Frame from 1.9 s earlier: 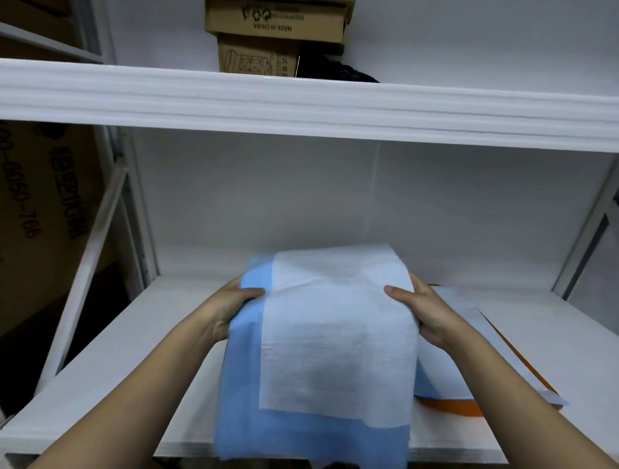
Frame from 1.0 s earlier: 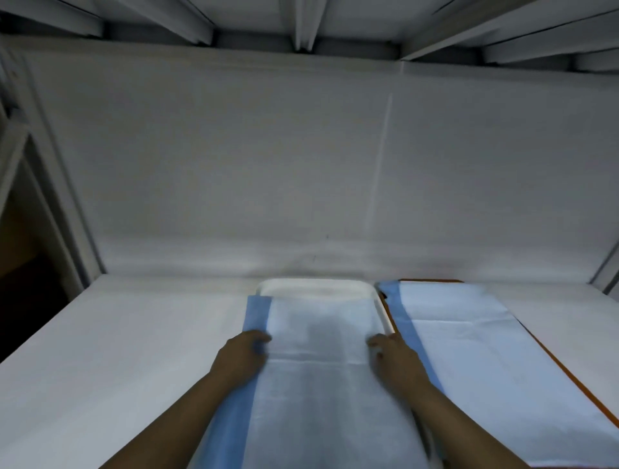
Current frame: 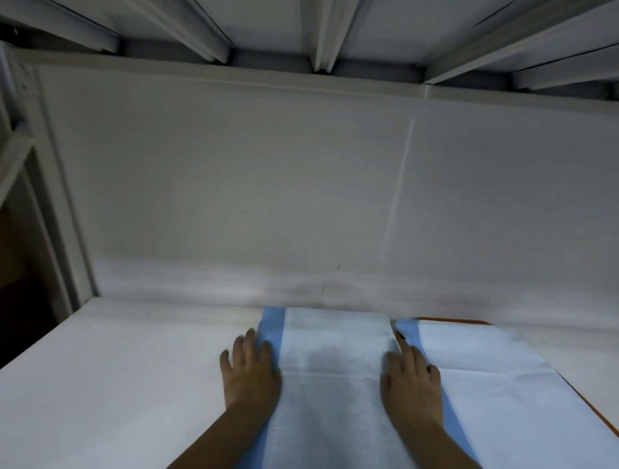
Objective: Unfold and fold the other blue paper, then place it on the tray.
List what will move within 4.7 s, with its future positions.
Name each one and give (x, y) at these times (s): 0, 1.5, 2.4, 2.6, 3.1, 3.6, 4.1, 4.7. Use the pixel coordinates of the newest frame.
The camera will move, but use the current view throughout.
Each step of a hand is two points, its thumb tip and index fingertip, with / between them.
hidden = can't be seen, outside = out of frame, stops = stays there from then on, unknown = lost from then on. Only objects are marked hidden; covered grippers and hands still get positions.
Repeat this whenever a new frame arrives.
blue and white paper pad: (332, 401) (327, 396) (336, 425) (336, 437) (349, 462) (345, 452) (341, 440) (343, 440)
left hand: (271, 388)/(264, 368) (309, 340)/(295, 317) (292, 457)/(273, 422) outside outside outside outside outside
right hand: (387, 377)/(390, 375) (335, 342)/(352, 323) (395, 447)/(393, 419) outside outside outside outside outside

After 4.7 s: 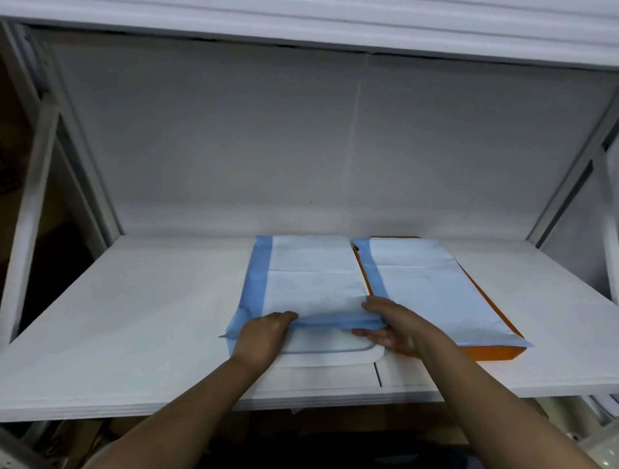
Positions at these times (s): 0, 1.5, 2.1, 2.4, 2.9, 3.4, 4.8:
left hand: (278, 339)/(293, 324) (251, 329)/(240, 307) (233, 324)/(250, 315) (245, 338)/(250, 322) (218, 347)/(235, 337) (253, 342)/(259, 319) (283, 341)/(286, 331)
right hand: (360, 302)/(362, 301) (363, 324)/(353, 312) (363, 328)/(354, 312) (365, 329)/(357, 310) (394, 350)/(378, 330) (363, 347)/(359, 323) (359, 358)/(354, 343)

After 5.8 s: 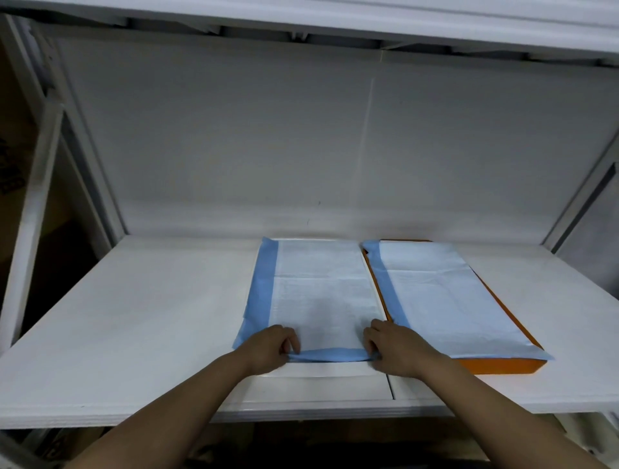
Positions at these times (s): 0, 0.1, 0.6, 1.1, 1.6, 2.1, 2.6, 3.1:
left hand: (287, 350)/(297, 351) (287, 349)/(299, 350) (287, 351)/(299, 355) (313, 331)/(303, 307) (303, 343)/(283, 312) (309, 280)/(299, 259) (306, 266)/(293, 248) (310, 260)/(297, 245)
right hand: (369, 353)/(368, 347) (361, 349)/(359, 338) (387, 375)/(365, 358) (326, 329)/(330, 311) (330, 335)/(350, 309) (315, 275)/(322, 257) (323, 263)/(330, 254) (319, 255)/(331, 244)

